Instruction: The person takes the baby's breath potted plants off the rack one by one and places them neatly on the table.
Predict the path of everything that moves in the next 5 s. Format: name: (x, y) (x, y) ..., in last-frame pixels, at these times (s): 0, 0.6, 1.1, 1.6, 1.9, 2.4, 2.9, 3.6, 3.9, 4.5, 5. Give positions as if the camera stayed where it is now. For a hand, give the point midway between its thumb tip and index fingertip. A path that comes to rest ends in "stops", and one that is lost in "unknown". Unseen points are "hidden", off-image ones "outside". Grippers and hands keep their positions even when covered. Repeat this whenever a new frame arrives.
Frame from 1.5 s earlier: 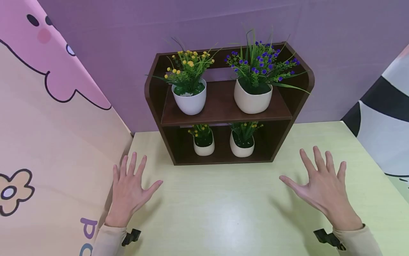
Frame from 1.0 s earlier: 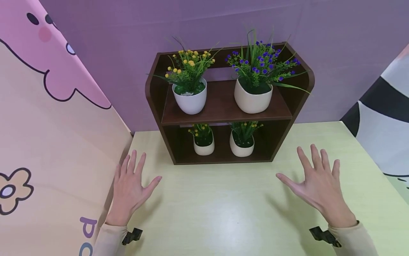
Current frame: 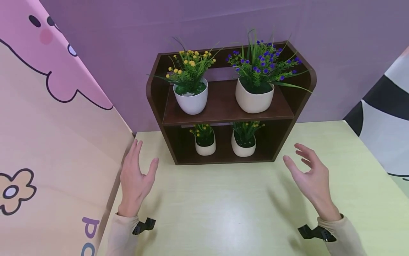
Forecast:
left hand: (159, 149) (162, 141) (165, 134) (171, 125) (171, 123) (171, 122) (172, 118) (174, 117) stops
right hand: (295, 151) (285, 150) (278, 151) (271, 150) (268, 150) (260, 149) (256, 145) (254, 146) (254, 148) (254, 152) (256, 158)

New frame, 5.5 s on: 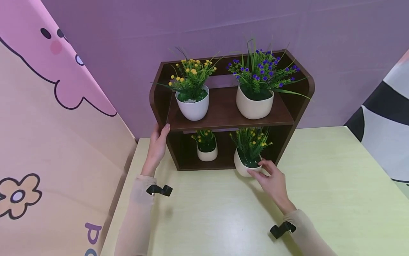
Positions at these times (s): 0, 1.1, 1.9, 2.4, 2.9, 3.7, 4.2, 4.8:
wide cream pot of yellow flowers: (249, 156) (256, 162) (265, 164) (274, 167) (283, 169) (309, 166) (317, 164) (325, 167)
right hand: (260, 168) (268, 175) (279, 177) (288, 178) (301, 182) (323, 182) (329, 180) (337, 183)

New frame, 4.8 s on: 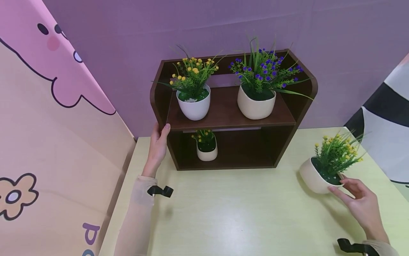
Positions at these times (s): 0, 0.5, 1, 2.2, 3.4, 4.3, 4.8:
wide cream pot of yellow flowers: (326, 168) (337, 170) (341, 171) stops
right hand: (337, 184) (346, 185) (350, 186) (351, 185) (366, 167) (354, 160) (343, 158)

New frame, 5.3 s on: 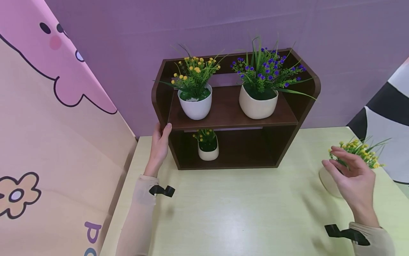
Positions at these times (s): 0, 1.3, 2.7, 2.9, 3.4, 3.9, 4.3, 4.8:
right hand: (331, 158) (294, 159) (258, 165) (254, 166) (244, 168) (238, 167) (235, 164) (228, 159)

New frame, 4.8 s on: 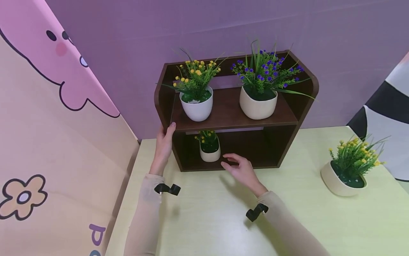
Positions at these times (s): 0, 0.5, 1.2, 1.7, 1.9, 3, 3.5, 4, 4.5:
small lettered cream pot of yellow flowers: (210, 146) (210, 146) (209, 146) (209, 146) (210, 146) (209, 151) (210, 154) (212, 156) (212, 158)
right hand: (230, 159) (225, 154) (219, 151) (219, 151) (220, 152) (220, 158) (222, 163) (223, 166) (224, 168)

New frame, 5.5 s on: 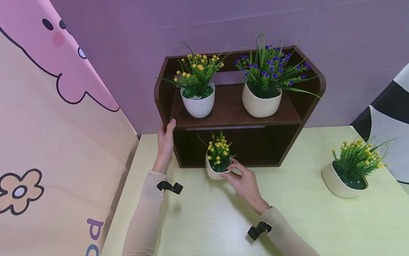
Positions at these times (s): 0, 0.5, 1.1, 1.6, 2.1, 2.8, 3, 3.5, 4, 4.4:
small lettered cream pot of yellow flowers: (219, 160) (226, 160) (236, 162) (242, 164) (248, 166) (260, 167) (263, 168) (270, 168) (278, 169) (282, 171)
right hand: (231, 171) (238, 172) (248, 174) (253, 176) (259, 177) (271, 179) (274, 180) (281, 181) (288, 181) (292, 183)

